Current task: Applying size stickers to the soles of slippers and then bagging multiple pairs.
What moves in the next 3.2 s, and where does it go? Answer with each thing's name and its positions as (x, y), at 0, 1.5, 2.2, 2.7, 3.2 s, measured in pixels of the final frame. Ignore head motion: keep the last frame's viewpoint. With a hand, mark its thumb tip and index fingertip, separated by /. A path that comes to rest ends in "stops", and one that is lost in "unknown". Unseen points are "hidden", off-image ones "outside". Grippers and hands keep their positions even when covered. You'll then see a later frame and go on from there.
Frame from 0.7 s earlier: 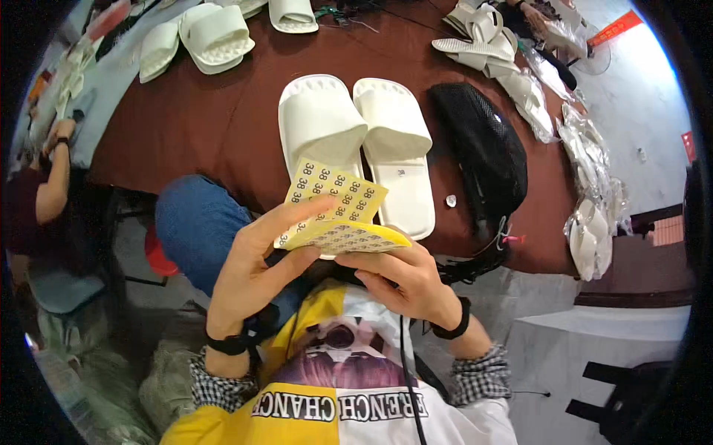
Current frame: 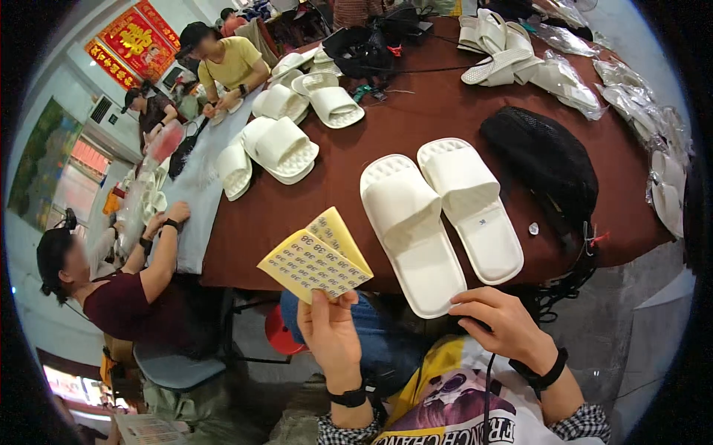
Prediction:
yellow size sticker sheet: (316, 260) (345, 242) (375, 241) (338, 207) (387, 183)
white slipper with size sticker: (471, 208) (471, 208) (533, 229) (573, 197) (498, 238)
white slipper: (411, 231) (411, 231) (426, 231) (433, 224) (433, 224)
left hand: (311, 295)/(310, 272) (355, 275)/(365, 254) (423, 282)/(391, 243) (393, 245)/(342, 210) (411, 220)/(372, 185)
right hand: (462, 324)/(456, 311) (483, 194)/(459, 165) (559, 191)/(563, 180) (631, 186)/(630, 192) (554, 258)/(542, 240)

